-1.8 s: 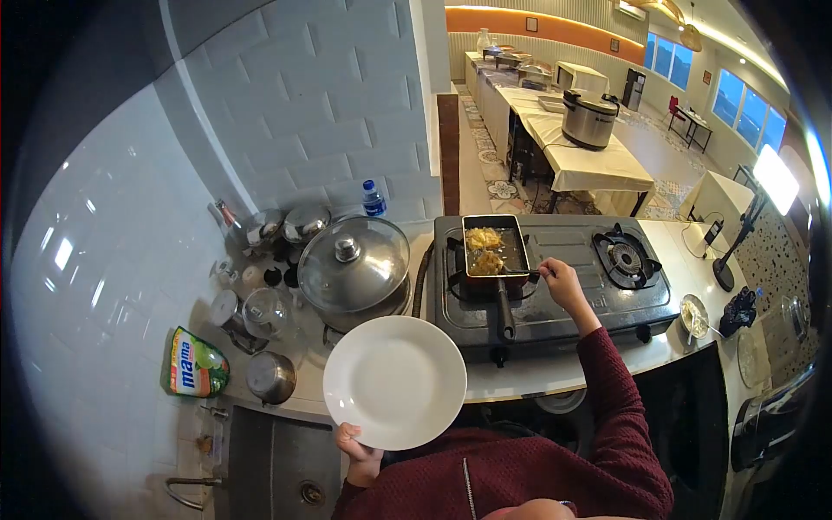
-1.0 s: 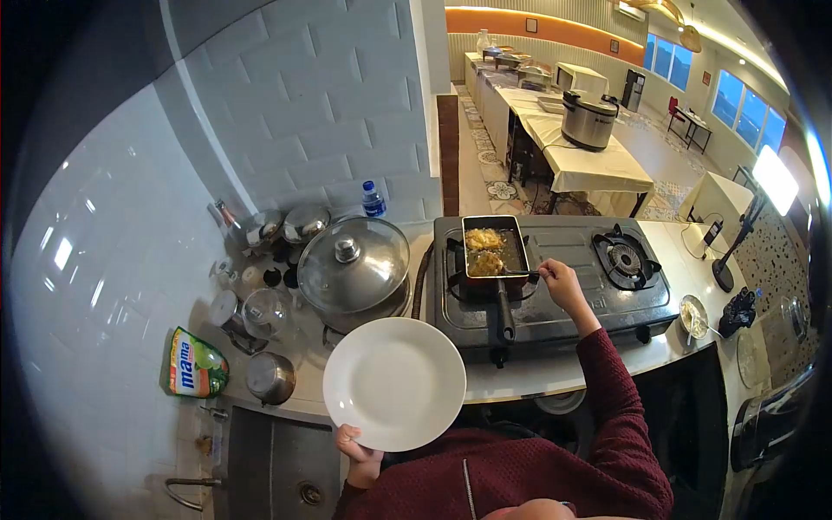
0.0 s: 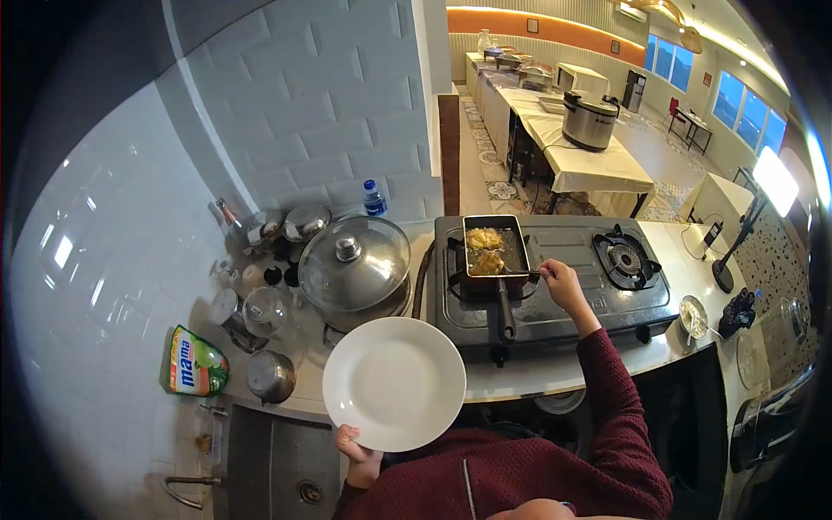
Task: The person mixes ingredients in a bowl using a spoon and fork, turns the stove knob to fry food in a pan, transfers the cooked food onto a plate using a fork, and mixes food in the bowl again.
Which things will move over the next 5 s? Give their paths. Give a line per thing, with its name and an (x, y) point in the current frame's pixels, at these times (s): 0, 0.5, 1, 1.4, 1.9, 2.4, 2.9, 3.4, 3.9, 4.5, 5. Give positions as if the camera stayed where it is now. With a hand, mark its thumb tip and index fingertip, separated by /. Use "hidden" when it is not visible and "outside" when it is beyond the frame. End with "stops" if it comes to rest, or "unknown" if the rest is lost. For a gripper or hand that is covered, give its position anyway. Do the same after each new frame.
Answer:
white round plate: (394, 385) (394, 385) (395, 385) (396, 385) (395, 383) (395, 382) (396, 382) (416, 354) (433, 352) (425, 354) (414, 366)
metal fork: (521, 272) (522, 272) (522, 271) (523, 271) (523, 271) (522, 271) (522, 270) (525, 259) (489, 297) (517, 232) (526, 248)
golden fried fritter: (487, 264) (487, 264) (487, 264) (487, 263) (486, 263) (486, 263) (487, 263) (486, 252) (452, 309) (424, 311) (412, 325)
left hand: (353, 427)/(358, 402) (354, 428)/(358, 401) (354, 428)/(357, 400) (355, 427)/(360, 399) (358, 430)/(359, 400) (353, 427)/(357, 396) (355, 424)/(359, 394) (374, 394)/(381, 360) (386, 394)/(393, 365) (384, 399)/(386, 373) (370, 410)/(377, 378)
right hand: (543, 269)/(544, 268) (543, 270)/(543, 269) (543, 270)/(543, 270) (542, 269)/(543, 268) (542, 269)/(543, 268) (543, 269)/(543, 268) (542, 266)/(544, 267) (545, 257)/(544, 261) (516, 278)/(521, 283) (551, 218)/(553, 223) (554, 234)/(558, 235)

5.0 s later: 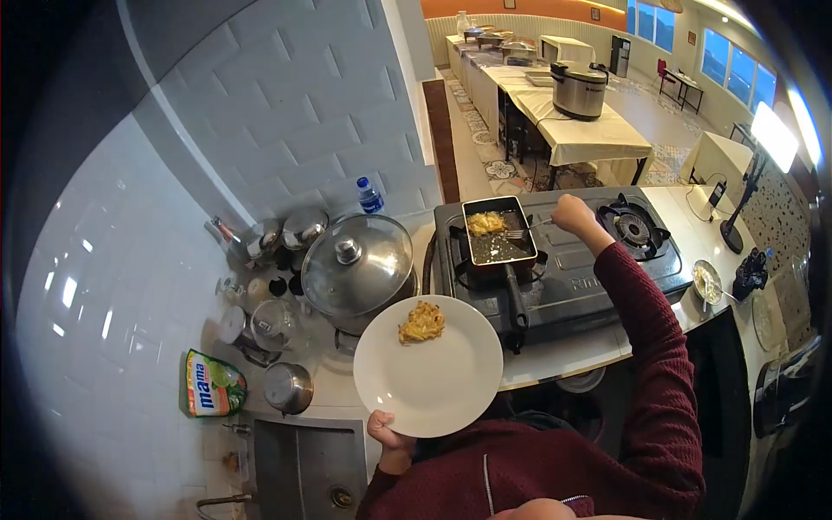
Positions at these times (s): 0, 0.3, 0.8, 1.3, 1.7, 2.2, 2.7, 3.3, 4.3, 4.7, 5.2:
white round plate: (428, 365) (422, 370) (420, 372) (413, 376) (399, 374) (400, 378) (408, 380) stops
metal fork: (530, 229) (525, 223) (525, 217) (521, 205) (516, 219) (525, 227) (536, 246) stops
golden fried fritter: (421, 324) (413, 328) (412, 331) (403, 336) (387, 335) (388, 338) (397, 339) stops
golden fried fritter: (486, 224) (484, 221) (485, 222) (486, 224) (485, 224) (491, 228) (501, 246) stops
left hand: (387, 415)/(392, 381) (381, 422)/(383, 387) (378, 423)/(381, 390) (372, 427)/(374, 393) (363, 425)/(366, 394) (365, 428)/(369, 402) (369, 430)/(370, 394) stops
right hand: (557, 212)/(562, 213) (552, 213)/(557, 214) (553, 201)/(557, 201) (542, 188)/(548, 190) (531, 212)/(533, 214) (541, 221)/(541, 227) (554, 238)/(554, 244) stops

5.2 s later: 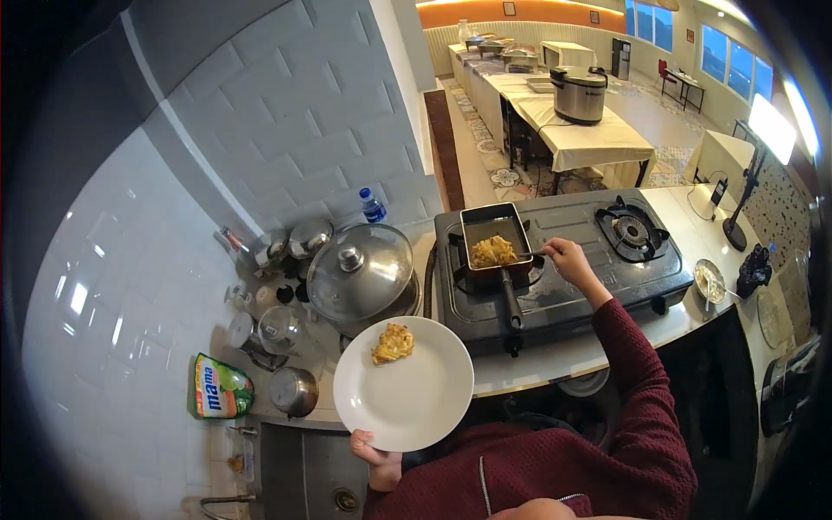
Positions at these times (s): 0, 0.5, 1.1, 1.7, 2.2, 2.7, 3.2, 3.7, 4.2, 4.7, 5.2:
left hand: (365, 433)/(368, 400) (364, 433)/(366, 400) (369, 433)/(367, 398) (364, 432)/(366, 399) (371, 433)/(369, 412) (371, 446)/(377, 421) (375, 445)/(377, 412) (371, 441)/(377, 409) stops

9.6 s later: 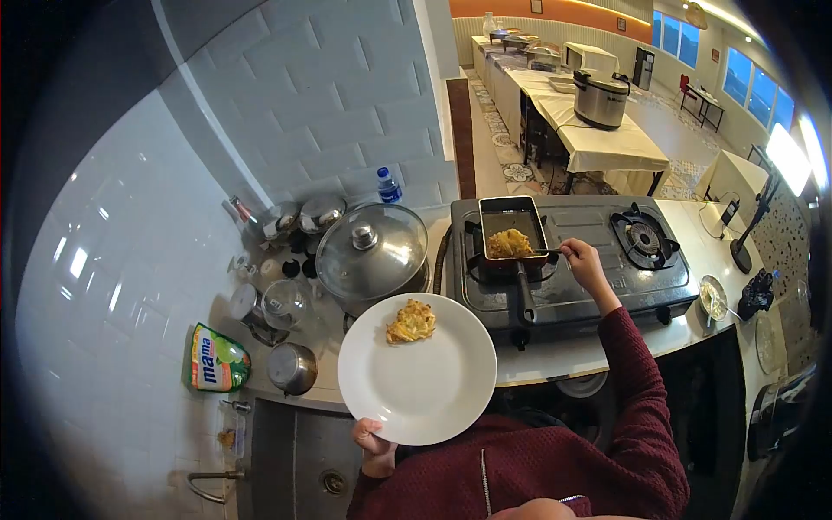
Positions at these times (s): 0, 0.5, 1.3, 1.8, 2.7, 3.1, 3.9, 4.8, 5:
white round plate: (417, 369) (418, 367) (438, 328) (444, 317) (505, 350) (618, 455) (698, 492) (743, 348) (743, 307)
metal fork: (546, 250) (547, 249) (546, 243) (545, 246) (604, 337) (682, 449) (732, 493) (765, 330) (756, 291)
golden fried fritter: (411, 322) (412, 322) (431, 290) (441, 280) (524, 307) (645, 416) (719, 463) (749, 322) (745, 284)
golden fried fritter: (510, 244) (510, 243) (510, 241) (509, 245) (557, 334) (649, 443) (714, 481) (752, 336) (750, 296)
left hand: (375, 423)/(379, 400) (371, 421)/(377, 385) (406, 374)/(412, 345) (406, 361)/(414, 330) (439, 388)/(459, 362) (568, 460)/(593, 437) (674, 504)/(684, 485) (719, 354)/(719, 351) (725, 306)/(720, 298)
right hand: (565, 248)/(565, 247) (564, 248)/(564, 247) (564, 239)/(564, 241) (561, 242)/(562, 246) (628, 329)/(627, 341) (704, 450)/(702, 449) unknown

